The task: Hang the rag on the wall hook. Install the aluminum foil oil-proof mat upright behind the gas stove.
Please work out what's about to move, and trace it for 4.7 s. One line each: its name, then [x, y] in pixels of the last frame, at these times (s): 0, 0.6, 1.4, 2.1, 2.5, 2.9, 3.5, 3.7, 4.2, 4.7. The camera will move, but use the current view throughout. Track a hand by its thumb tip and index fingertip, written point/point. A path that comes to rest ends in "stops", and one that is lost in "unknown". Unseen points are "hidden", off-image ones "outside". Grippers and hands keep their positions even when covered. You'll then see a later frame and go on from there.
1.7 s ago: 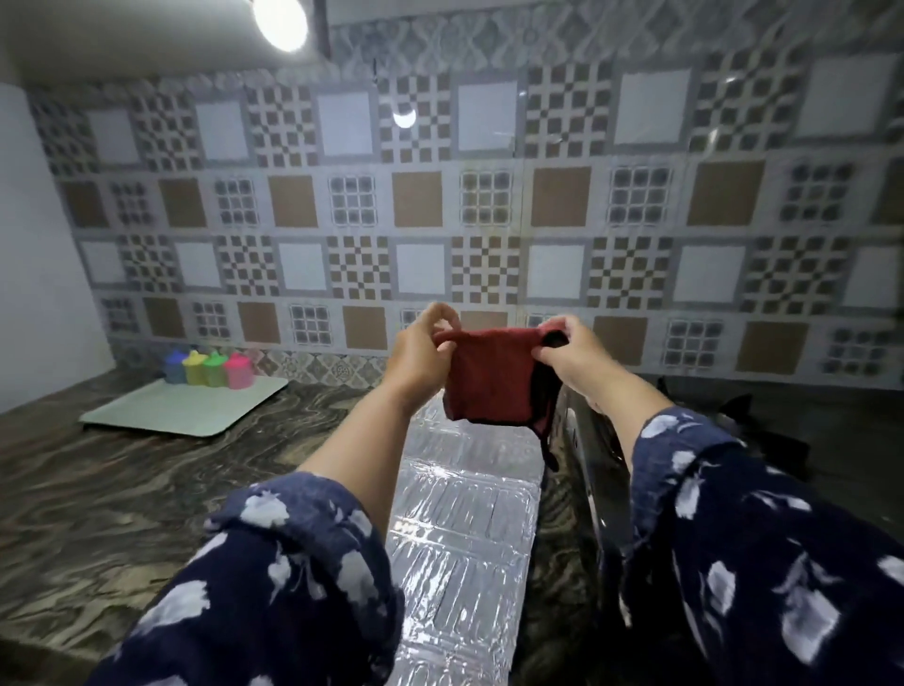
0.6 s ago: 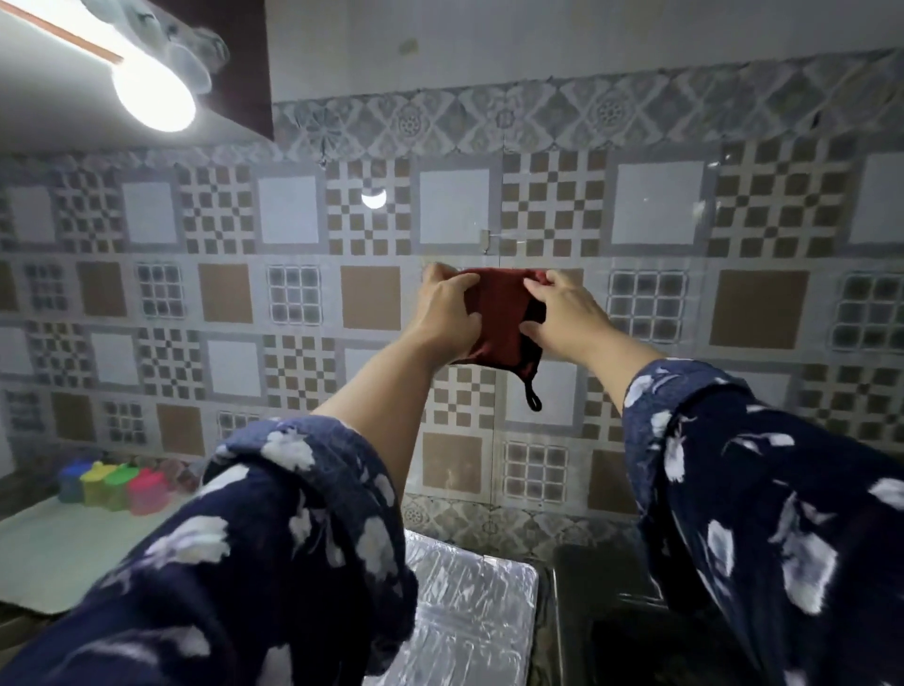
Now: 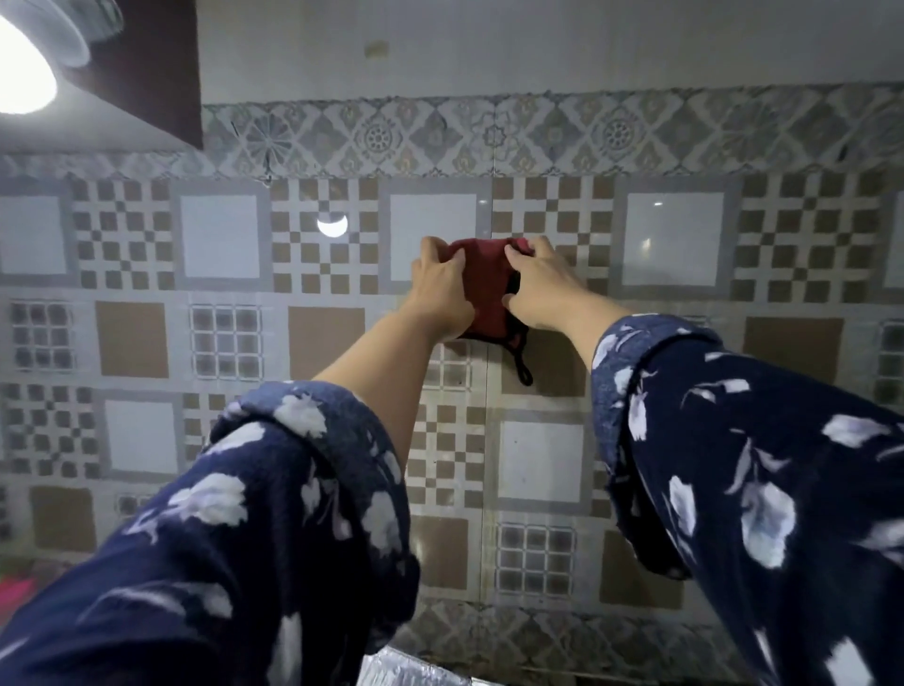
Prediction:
red and black rag: [489, 290] [473, 324] [469, 333] stops
folding aluminum foil mat: [407, 672] [407, 672] [407, 672] [407, 672] [407, 672] hidden hidden outside outside outside
left hand: [460, 301]/[457, 269] [454, 344]/[458, 313] [381, 544]/[400, 506] unknown
right hand: [509, 295]/[509, 242] [503, 357]/[490, 301] [437, 558]/[419, 502] outside outside outside outside outside outside outside

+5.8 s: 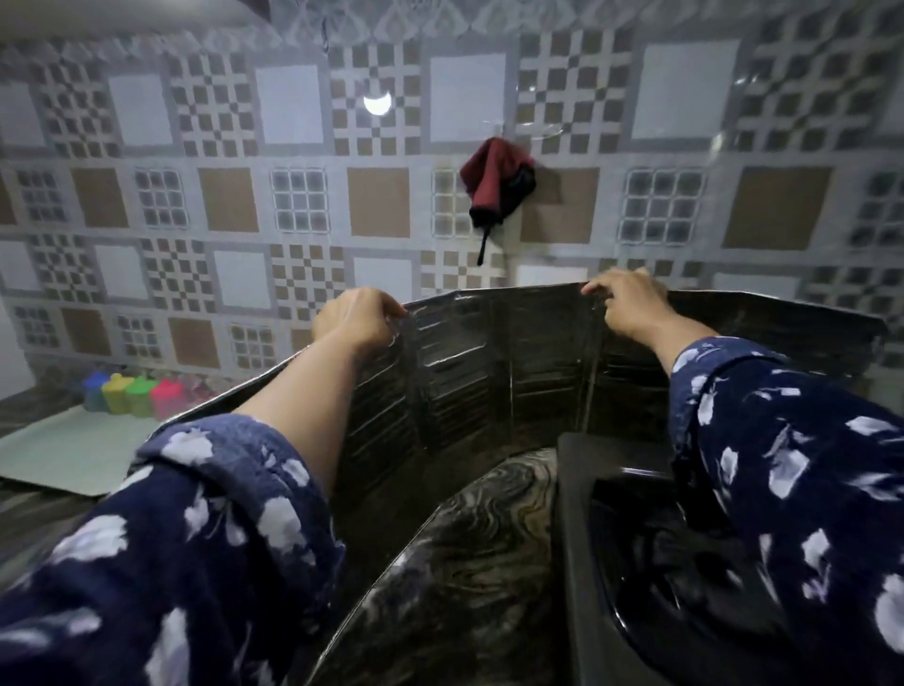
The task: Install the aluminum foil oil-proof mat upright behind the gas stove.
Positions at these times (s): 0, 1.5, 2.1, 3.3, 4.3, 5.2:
folding aluminum foil mat: [487, 382] [635, 383] [636, 394] [631, 389] [654, 386] [650, 390]
left hand: [388, 320]/[408, 307] [543, 331]/[554, 301] [549, 344]/[557, 298] [539, 337]/[539, 332] [560, 330]/[559, 331] [575, 348]/[569, 344]
right hand: [616, 302]/[583, 290] [718, 348]/[715, 285] [715, 357]/[706, 299] [711, 339]/[690, 311] [793, 317]/[774, 321] [796, 351]/[762, 334]

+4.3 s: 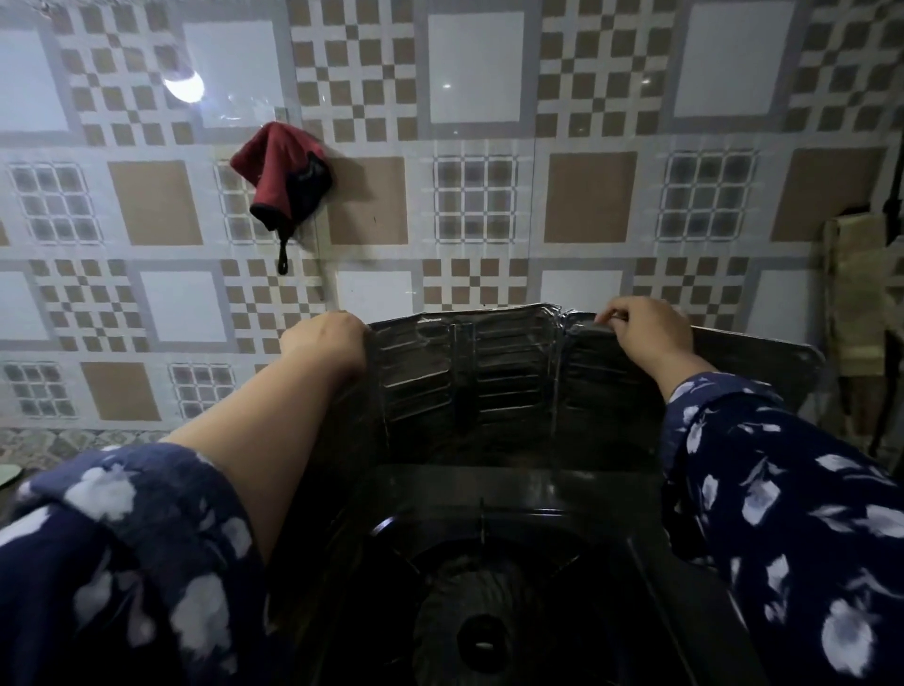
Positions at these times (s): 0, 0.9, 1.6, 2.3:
left hand: [357, 348]/[365, 348] [367, 370]/[371, 364] [355, 361]/[361, 348] [324, 349]/[336, 342]
right hand: [612, 314]/[597, 320] [618, 351]/[589, 334] [615, 365]/[591, 341] [601, 328]/[577, 316]

